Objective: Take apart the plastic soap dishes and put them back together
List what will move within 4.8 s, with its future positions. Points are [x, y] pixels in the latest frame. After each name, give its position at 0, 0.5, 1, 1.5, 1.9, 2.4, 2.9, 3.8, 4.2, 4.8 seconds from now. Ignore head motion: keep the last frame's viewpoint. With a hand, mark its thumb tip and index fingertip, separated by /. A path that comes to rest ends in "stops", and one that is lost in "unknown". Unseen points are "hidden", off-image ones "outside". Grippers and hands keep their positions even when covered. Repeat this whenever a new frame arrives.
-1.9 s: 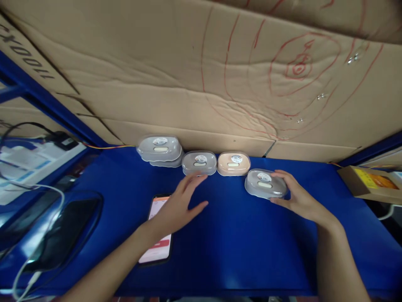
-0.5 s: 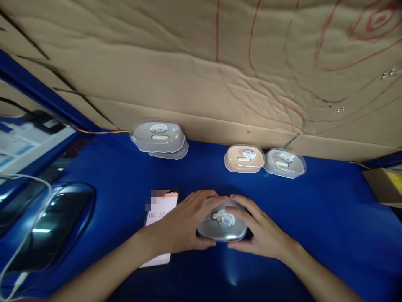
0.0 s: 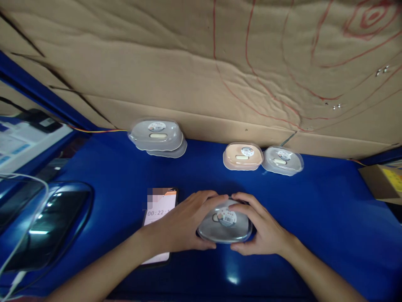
clear soap dish lid with sticker: [224, 221] [224, 214] [222, 210] [219, 203] [210, 184] [207, 180] [212, 186] [197, 167] [194, 164] [197, 166]
gray slotted soap tray: [224, 223] [224, 217] [222, 215] [219, 207] [210, 187] [207, 184] [212, 189] stops
cream soap dish base: hidden hidden [221, 236] [223, 227] [222, 219] [221, 219] [223, 226] stops
left hand: [209, 249]/[227, 197] [213, 243]/[223, 196] [216, 238]/[218, 190] [213, 225]/[215, 184] [208, 201]/[205, 173] [205, 196]/[202, 170] [211, 207]/[206, 174] [199, 179]/[189, 158] [195, 173]/[188, 158] [194, 176]/[195, 159]
right hand: [231, 248]/[228, 210] [231, 247]/[238, 188] [232, 242]/[237, 186] [235, 233]/[245, 182] [236, 233]/[240, 185] [237, 232]/[226, 205] [236, 237]/[226, 205] [233, 224]/[224, 201] [233, 225]/[226, 208] [234, 227]/[226, 211]

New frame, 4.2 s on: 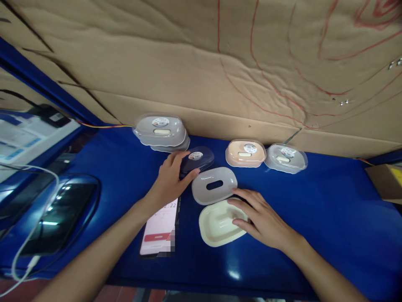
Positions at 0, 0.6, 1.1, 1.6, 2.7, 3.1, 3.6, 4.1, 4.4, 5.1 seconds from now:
clear soap dish lid with sticker: [197, 159] [199, 162] [199, 162] [199, 162] [199, 162] [199, 162] [199, 162] [199, 162] [201, 162] [219, 193]
gray slotted soap tray: [215, 185] [215, 185] [215, 185] [221, 195] [226, 216] [225, 211] [225, 203] [218, 199] stops
cream soap dish base: [224, 222] [224, 222] [224, 222] [224, 222] [226, 219] [225, 215] [221, 208] [218, 200] stops
left hand: [198, 169]/[191, 154] [197, 172]/[198, 155] [214, 206]/[218, 179] [217, 215]/[220, 185] [213, 233]/[228, 207] [211, 231]/[226, 204] [215, 225]/[227, 196] [202, 180]/[200, 158] [195, 176]/[197, 160] [210, 207]/[215, 187]
right hand: [234, 220]/[227, 203] [235, 223]/[227, 207] [237, 228]/[238, 227] [272, 200]/[265, 204] [234, 236]/[229, 201] [234, 226]/[228, 202] [235, 218]/[226, 197] [234, 218]/[226, 199] [234, 221]/[226, 201] [239, 221]/[245, 183]

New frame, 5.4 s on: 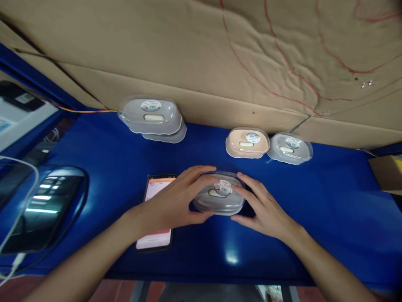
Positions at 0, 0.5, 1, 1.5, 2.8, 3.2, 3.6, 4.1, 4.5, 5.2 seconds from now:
clear soap dish lid with sticker: [219, 191] [220, 190] [222, 187] [221, 186] [208, 160] [211, 134] stops
gray slotted soap tray: [219, 195] [220, 194] [222, 190] [221, 188] [208, 163] [211, 137] stops
clear soap dish lid with sticker: [247, 141] [247, 141] [247, 141] [247, 141] [247, 141] [247, 141] [247, 141] [240, 187] [236, 191] [252, 165]
peach slotted soap tray: [247, 144] [247, 144] [247, 144] [247, 144] [247, 144] [247, 144] [247, 144] [238, 189] [233, 194] [236, 212]
cream soap dish base: hidden hidden hidden hidden hidden hidden hidden hidden [236, 201] [237, 214]
left hand: [210, 208]/[220, 184] [212, 209]/[220, 187] [213, 211]/[221, 183] [213, 204]/[229, 180] [203, 174]/[206, 154] [206, 147]/[207, 128] [238, 156]/[246, 135] [231, 204]/[244, 185] [234, 205]/[232, 185] [224, 234]/[240, 197]
right hand: [234, 215]/[231, 185] [236, 210]/[230, 192] [235, 207]/[228, 184] [235, 205]/[230, 181] [239, 200]/[235, 181] [238, 201]/[231, 183] [244, 199]/[235, 187] [241, 211]/[248, 173] [242, 211]/[245, 175] [255, 179]/[255, 164]

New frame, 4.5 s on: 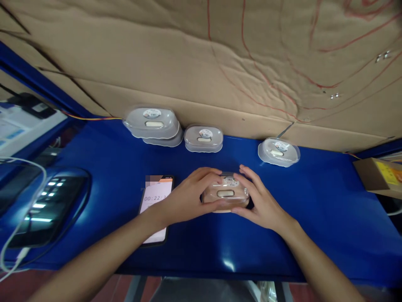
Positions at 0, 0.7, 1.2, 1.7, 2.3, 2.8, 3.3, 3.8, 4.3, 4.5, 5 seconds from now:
clear soap dish lid with sticker: [203, 137] [203, 137] [203, 137] [203, 137] [203, 137] [203, 137] [203, 137] [203, 137] [199, 156] [216, 187] [206, 156]
gray slotted soap tray: [203, 140] [203, 140] [203, 140] [203, 140] [203, 140] [203, 140] [203, 140] [203, 140] [199, 160] [216, 191] [228, 191]
cream soap dish base: hidden hidden hidden hidden hidden hidden hidden hidden hidden [217, 197] [228, 198]
clear soap dish lid with sticker: [226, 190] [240, 165] [241, 147] stops
peach slotted soap tray: [225, 194] [227, 210] [227, 221] [227, 200] [227, 196] [241, 176] [235, 171] [242, 167] stops
cream soap dish base: [225, 197] [226, 210] [225, 219] [227, 202] [222, 211] [223, 212] [230, 203] [254, 208] stops
left hand: [225, 202]/[223, 184] [215, 230]/[231, 195] [214, 243]/[230, 207] [221, 219]/[227, 188] [225, 206]/[222, 181] [215, 232]/[228, 198] [222, 212]/[226, 199] [203, 154]/[203, 132] [200, 173]/[195, 148] [211, 214]/[211, 173] [208, 175]/[202, 147]
right hand: [232, 208]/[234, 175] [246, 179]/[245, 165] [241, 181]/[237, 170] [232, 230]/[228, 180] [231, 220]/[226, 185] [245, 189]/[246, 172] [242, 190]/[239, 168] [234, 202]/[229, 187] [234, 200]/[233, 178] [229, 223]/[241, 176] [234, 218]/[251, 171]

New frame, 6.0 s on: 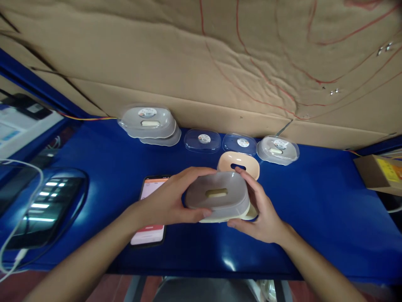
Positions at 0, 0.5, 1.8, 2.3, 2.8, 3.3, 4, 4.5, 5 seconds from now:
gray slotted soap tray: [217, 195] [194, 168] [200, 163] stops
cream soap dish base: [221, 208] [226, 198] [200, 199] [193, 194] stops
cream soap dish base: [251, 207] [251, 207] [239, 197] [246, 203] stops
clear soap dish lid with sticker: [278, 148] [278, 148] [278, 148] [276, 148] [278, 157] [278, 157] [280, 156] [228, 196] [271, 152]
gray slotted soap tray: [278, 151] [278, 151] [278, 151] [275, 151] [277, 160] [277, 160] [276, 156] [225, 198] [225, 207]
cream soap dish base: hidden hidden hidden hidden hidden hidden hidden [225, 197] [227, 205]
smartphone with lit timer screen: [151, 211] [151, 211] [151, 211] [151, 211] [151, 211] [151, 211] [141, 202] stops
left hand: [211, 216]/[217, 173] [195, 183]/[194, 158] [189, 210]/[208, 194] [204, 216]/[215, 196] [206, 216]/[217, 195] [172, 172]/[168, 160] [184, 175]/[180, 154] [222, 228]/[218, 173] [217, 236]/[224, 180]
right hand: [227, 224]/[241, 173] [232, 216]/[241, 175] [232, 205]/[228, 204] [270, 164]/[274, 147] [270, 172]/[283, 148] [269, 172]/[284, 149] [268, 171]/[288, 145] [235, 227]/[240, 175] [267, 162]/[276, 148]

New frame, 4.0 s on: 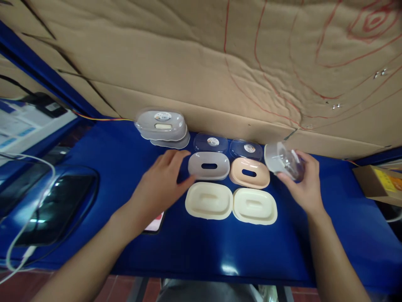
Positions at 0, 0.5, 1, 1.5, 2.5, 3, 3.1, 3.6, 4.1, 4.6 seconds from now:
clear soap dish lid with sticker: [286, 162] [240, 197] [276, 158] stops
gray slotted soap tray: [283, 162] [237, 199] [237, 208] [237, 205] [235, 204] [286, 187] [292, 185] stops
cream soap dish base: hidden [236, 199] [238, 207] [238, 205] [235, 206] [233, 215] [233, 214] [238, 222] [236, 220] [308, 225]
left hand: [195, 177]/[192, 156] [233, 229]/[230, 176] [228, 237]/[236, 182] [232, 240]/[232, 176] [231, 235]/[228, 173] [228, 247]/[235, 185] [228, 247]/[236, 187] [231, 262]/[240, 194] [237, 258]/[241, 194] [206, 220]/[219, 190]
right hand: [274, 176]/[294, 152] [246, 228]/[251, 178] [271, 167]/[280, 154] [241, 242]/[241, 189] [243, 237]/[233, 194] unknown

